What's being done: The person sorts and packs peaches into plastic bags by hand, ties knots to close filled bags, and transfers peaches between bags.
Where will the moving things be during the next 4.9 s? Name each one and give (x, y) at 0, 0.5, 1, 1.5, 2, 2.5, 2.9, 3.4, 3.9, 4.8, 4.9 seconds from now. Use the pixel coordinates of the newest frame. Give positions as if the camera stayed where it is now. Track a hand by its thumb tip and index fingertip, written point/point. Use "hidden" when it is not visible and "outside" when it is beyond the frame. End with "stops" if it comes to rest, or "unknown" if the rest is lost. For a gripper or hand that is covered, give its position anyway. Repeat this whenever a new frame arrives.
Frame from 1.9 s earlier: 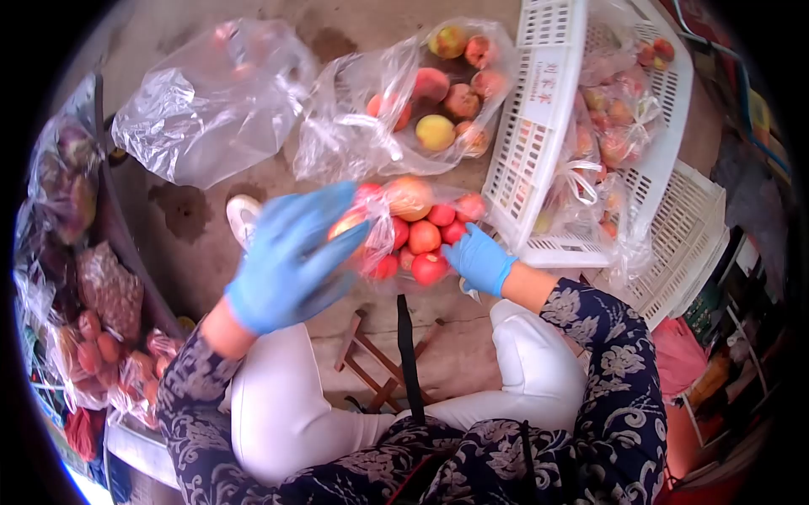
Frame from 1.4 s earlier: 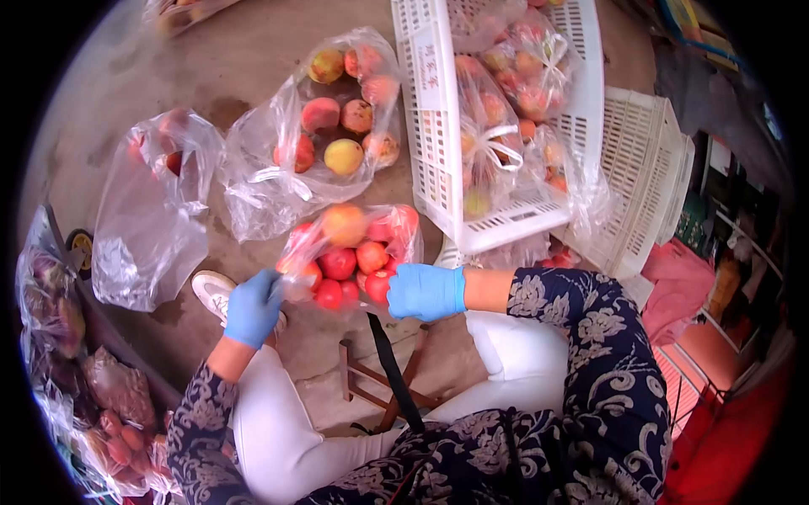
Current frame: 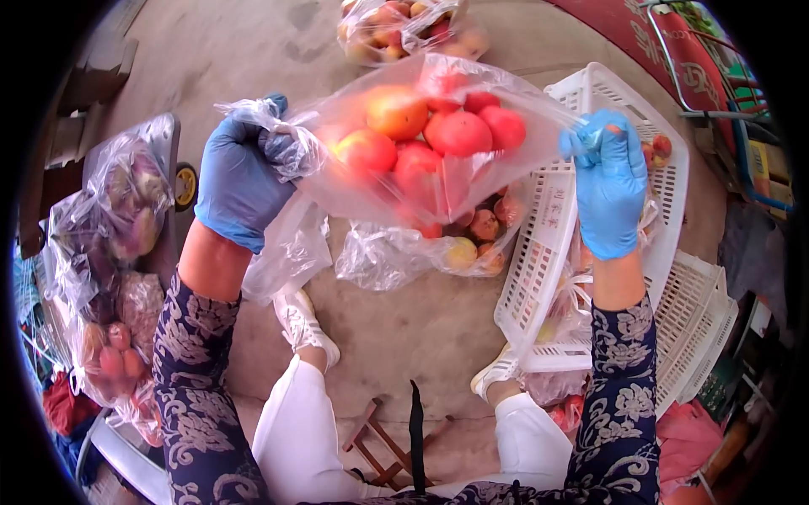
clear bag of red tomatoes: (423, 141) (254, 341) (192, 324) (229, 231) (234, 205) (244, 198) stops
large clear bag with a few peaches: (288, 246) (288, 246) (288, 246) (288, 246) (288, 246) (262, 193) (279, 181) (315, 231) (341, 176) (359, 220) (368, 209)
left hand: (264, 109)/(266, 114) (132, 400)/(144, 402) (146, 398)/(151, 404) (160, 304)/(159, 310) (175, 280)/(172, 277) (169, 293)/(137, 285) (309, 236)/(296, 209) (254, 259)/(248, 244) (230, 205)/(195, 168) (296, 263)/(303, 250) (257, 250)/(272, 229)
right hand: (612, 125)/(596, 152) (167, 387)/(232, 379) (145, 262)/(153, 271) (183, 167)/(188, 178) (210, 149)/(213, 155) (338, 177)/(341, 148) (372, 122)/(359, 144) (471, 134)/(445, 131) (449, 191)/(437, 184) (514, 154)/(501, 141) (530, 158)/(525, 142)

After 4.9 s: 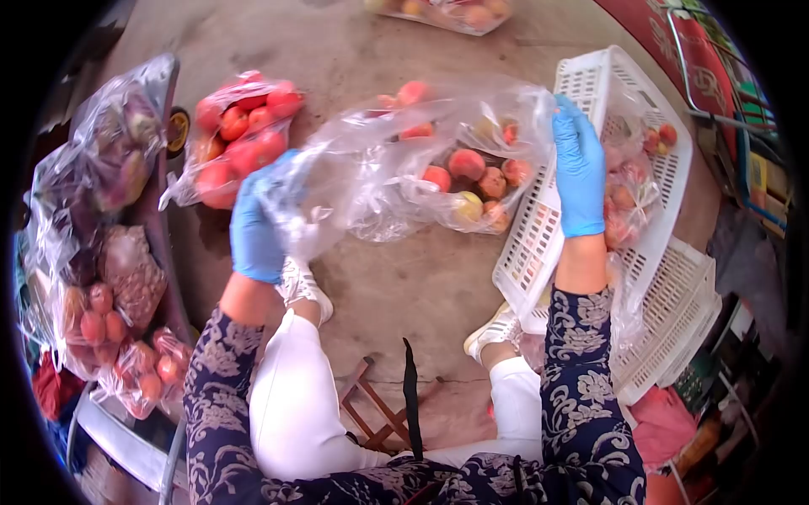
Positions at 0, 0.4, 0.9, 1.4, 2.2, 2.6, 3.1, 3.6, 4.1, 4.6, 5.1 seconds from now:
large clear bag with a few peaches: (404, 141) (364, 118) stops
clear bag of bruised peaches: (455, 183) (455, 183) (467, 168) (463, 172) (467, 169) (468, 174) (463, 185) (445, 195) (418, 213) hidden outside
left hand: (262, 187)/(281, 165) (260, 219)/(244, 163) (440, 224)/(442, 195) (408, 211)/(401, 181) (415, 220)/(415, 177) (421, 211)/(410, 196) (422, 229)/(428, 177) (426, 240)/(435, 228) (422, 284)/(434, 276) outside outside
right hand: (566, 117)/(560, 102) (446, 236)/(452, 203) (464, 217)/(473, 200) (490, 189)/(469, 185) (493, 169)/(522, 160) (537, 176)/(538, 174) (521, 199)/(513, 183) (438, 258)/(439, 239) (428, 263)/(426, 223) outside outside

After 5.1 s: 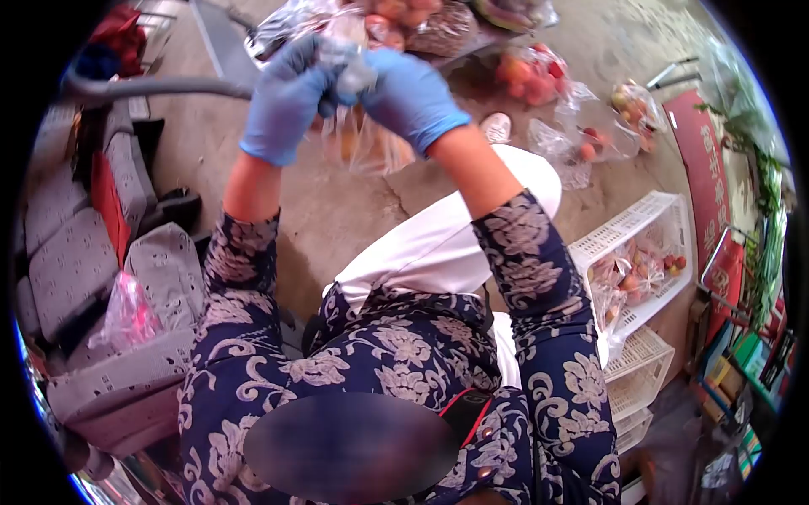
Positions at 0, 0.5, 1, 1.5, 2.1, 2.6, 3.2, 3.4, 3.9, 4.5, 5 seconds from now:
clear bag of bruised peaches: (360, 126) (312, 198) (323, 185) (309, 191) hidden hidden hidden hidden hidden hidden hidden
full bag of peaches with white handles: (607, 288) (607, 288) (607, 288) (607, 288) (607, 288) (607, 288) (607, 288) (607, 288) (607, 288) (617, 249) (612, 250)
left hand: (335, 58)/(347, 54) (304, 191)/(308, 192) (310, 183)/(314, 183) (306, 173)/(313, 169) (649, 276)/(654, 271) (640, 322)/(643, 320) (637, 344)/(636, 344) (633, 345)/(632, 344) (655, 299)/(652, 298) (660, 241)/(665, 239) (657, 250)/(666, 250)
right hand: (355, 84)/(360, 78) (325, 177)/(335, 172) (336, 175)/(341, 178) (345, 160)/(343, 170) (661, 304)/(662, 287) (639, 342)/(645, 332) (621, 358)/(626, 351) (621, 354)/(625, 345) (646, 325)/(645, 315) (626, 259)/(630, 268) (625, 251)/(621, 250)

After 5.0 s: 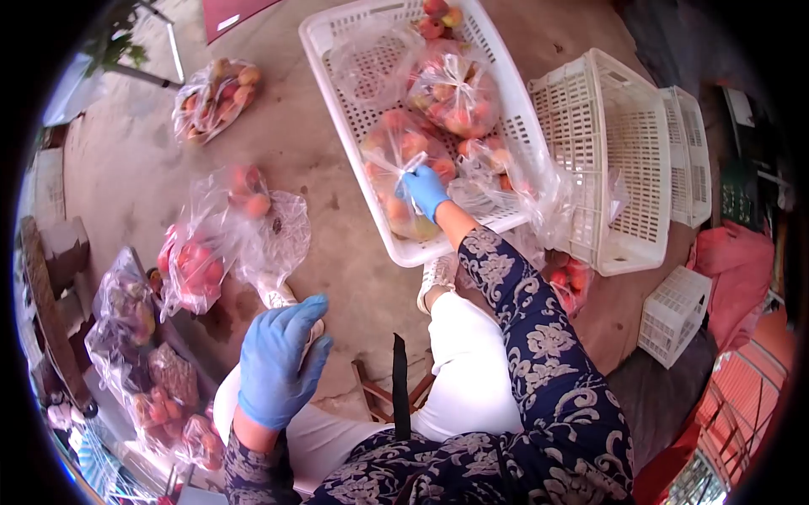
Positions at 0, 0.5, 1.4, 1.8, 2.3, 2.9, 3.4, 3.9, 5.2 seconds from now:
full bag of peaches with white handles: (407, 170) (419, 175) (270, 255) (286, 234) (296, 237) stops
left hand: (322, 342)/(321, 308) (334, 392)/(325, 358) (279, 279)/(268, 244) (299, 256)/(296, 249) (307, 249)/(309, 245) (298, 248)/(305, 245) (304, 250)/(304, 248) (299, 249)/(301, 245) (294, 247)/(289, 245)
right hand: (402, 170)/(401, 176) (433, 148)/(430, 156) (256, 274)/(266, 273) (269, 252)/(281, 250) (296, 198)/(303, 198) (298, 234)/(298, 230) (319, 209)/(312, 215) (319, 207)/(314, 216) (298, 239)/(305, 239)

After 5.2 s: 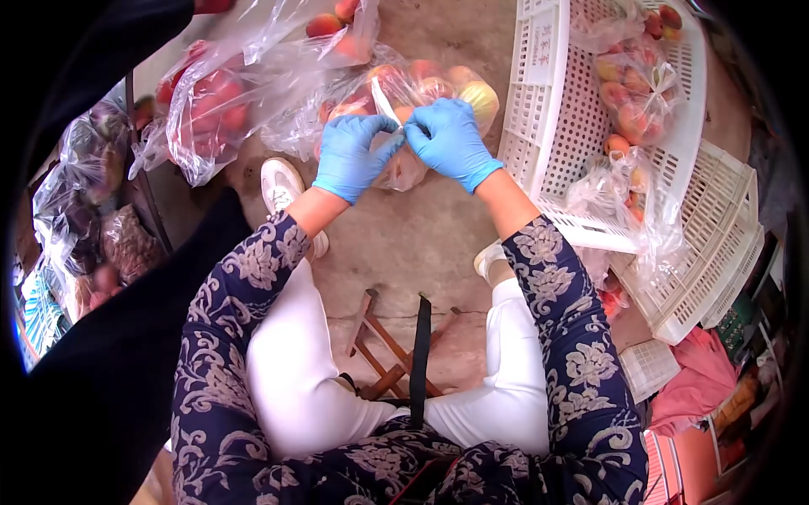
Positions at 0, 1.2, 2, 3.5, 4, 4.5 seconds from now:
right hand: (410, 127)/(418, 131) (410, 131)/(412, 126) (406, 126)/(410, 124) (406, 129)/(413, 129) (405, 121)/(404, 117) (399, 131)/(400, 125)

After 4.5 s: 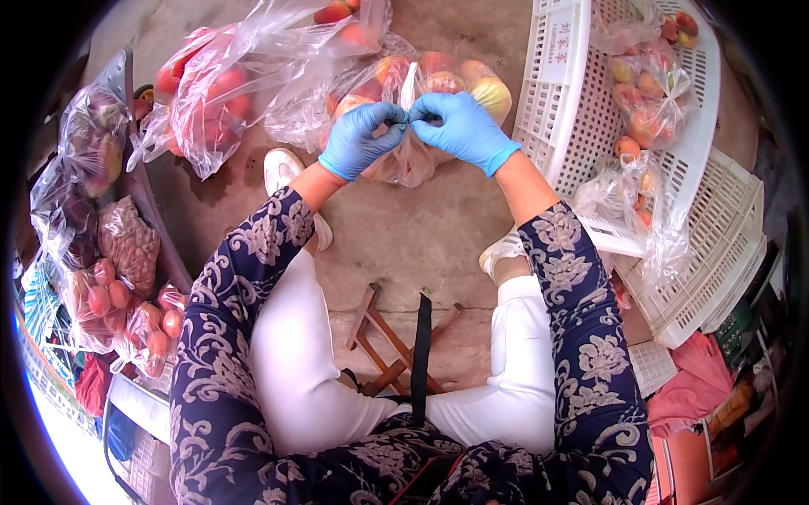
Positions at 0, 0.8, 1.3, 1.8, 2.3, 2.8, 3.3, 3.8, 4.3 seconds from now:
left hand: (399, 130)/(401, 118) (393, 127)/(391, 118) (409, 126)/(411, 114) (414, 121)/(411, 113) (406, 125)/(405, 117) (402, 132)/(401, 126) (395, 134)/(395, 123) (415, 149)/(412, 129) (420, 129)/(414, 118)
right hand: (416, 124)/(416, 118) (429, 117)/(431, 113) (424, 119)/(427, 115) (427, 117)/(432, 116) (421, 120)/(426, 116) (439, 105)/(444, 105) (447, 118)/(446, 108) (428, 127)/(429, 107) (432, 128)/(435, 128)

